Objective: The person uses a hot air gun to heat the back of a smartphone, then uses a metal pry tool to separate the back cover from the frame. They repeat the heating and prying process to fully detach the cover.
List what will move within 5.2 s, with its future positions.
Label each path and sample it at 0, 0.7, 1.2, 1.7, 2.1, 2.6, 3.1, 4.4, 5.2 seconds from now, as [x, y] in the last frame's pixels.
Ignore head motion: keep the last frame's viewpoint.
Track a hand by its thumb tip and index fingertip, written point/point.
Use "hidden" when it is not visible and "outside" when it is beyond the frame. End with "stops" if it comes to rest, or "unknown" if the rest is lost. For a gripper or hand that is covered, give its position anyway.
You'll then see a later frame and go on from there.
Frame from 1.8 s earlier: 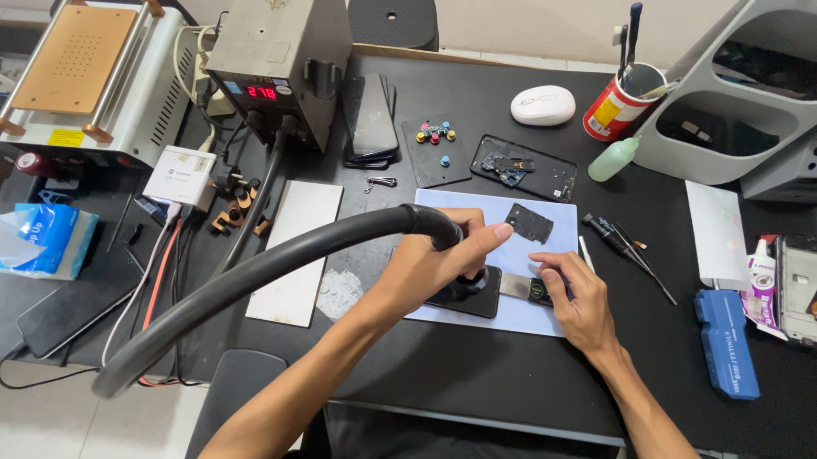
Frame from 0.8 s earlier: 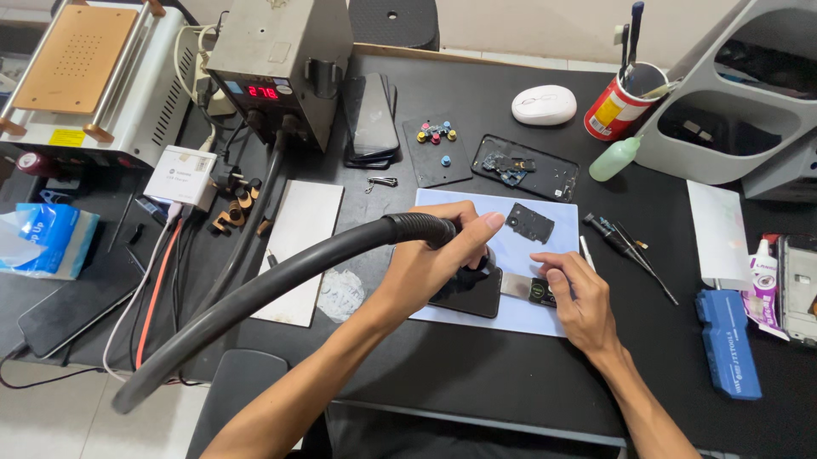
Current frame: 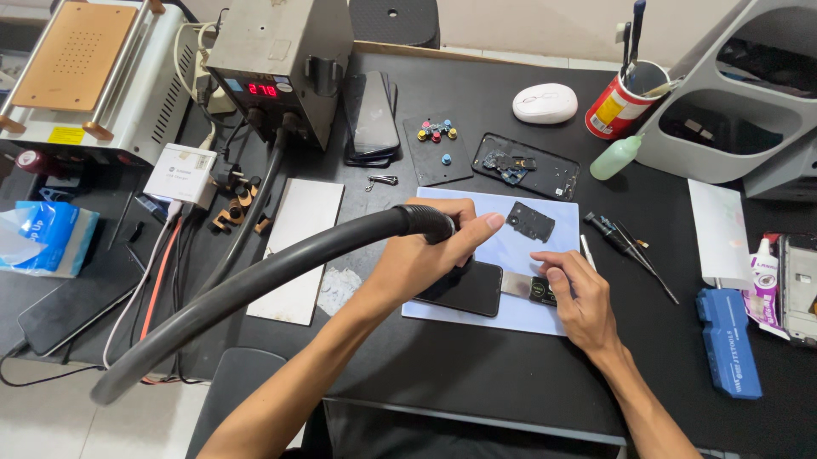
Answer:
black hot air gun with hose: [447, 242] [440, 240] [435, 239] [432, 237] [417, 229] [402, 221] [406, 221] [334, 76] [324, 61]
left hand: [497, 221]/[464, 258] [496, 225]/[456, 258] [492, 222]/[450, 254] [490, 220]/[448, 252] [473, 211]/[437, 241] [452, 197]/[417, 231] [456, 198]/[420, 232] [271, 118]/[302, 105] [298, 139]/[331, 131]

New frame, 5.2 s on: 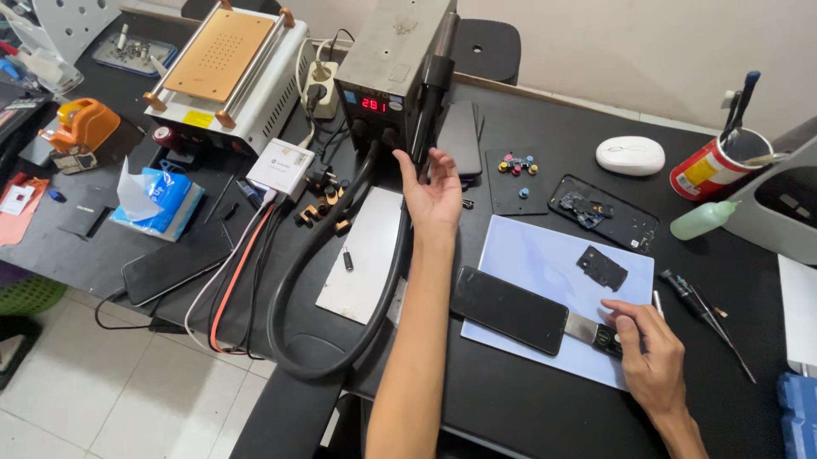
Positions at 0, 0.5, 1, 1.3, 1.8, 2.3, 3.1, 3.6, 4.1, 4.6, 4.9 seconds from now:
black smartphone: [509, 310] [509, 310] [509, 310] [522, 314] [518, 310] [516, 330] [537, 331] [552, 311] [561, 290] stops
flat metal pry tool with black grip: [595, 335] [595, 331] [598, 333] [602, 335] [607, 331] [603, 367] [610, 377] [612, 374] [605, 348] stops
left hand: [394, 150]/[423, 147] [389, 176]/[432, 174] [533, 262]/[522, 231] [509, 341]/[535, 281] [481, 329]/[497, 267] [505, 349]/[489, 294] [494, 313]/[482, 287] [531, 278]/[510, 257] [559, 273]/[536, 245] [555, 281]/[532, 251] [562, 288]/[542, 257]
right hand: [622, 316]/[606, 306] [613, 317]/[606, 305] [589, 345]/[600, 317] [589, 349]/[603, 322] [594, 343]/[609, 321] [601, 375]/[613, 363] [598, 381]/[605, 372] [597, 375]/[607, 368] [596, 346]/[601, 339] stops

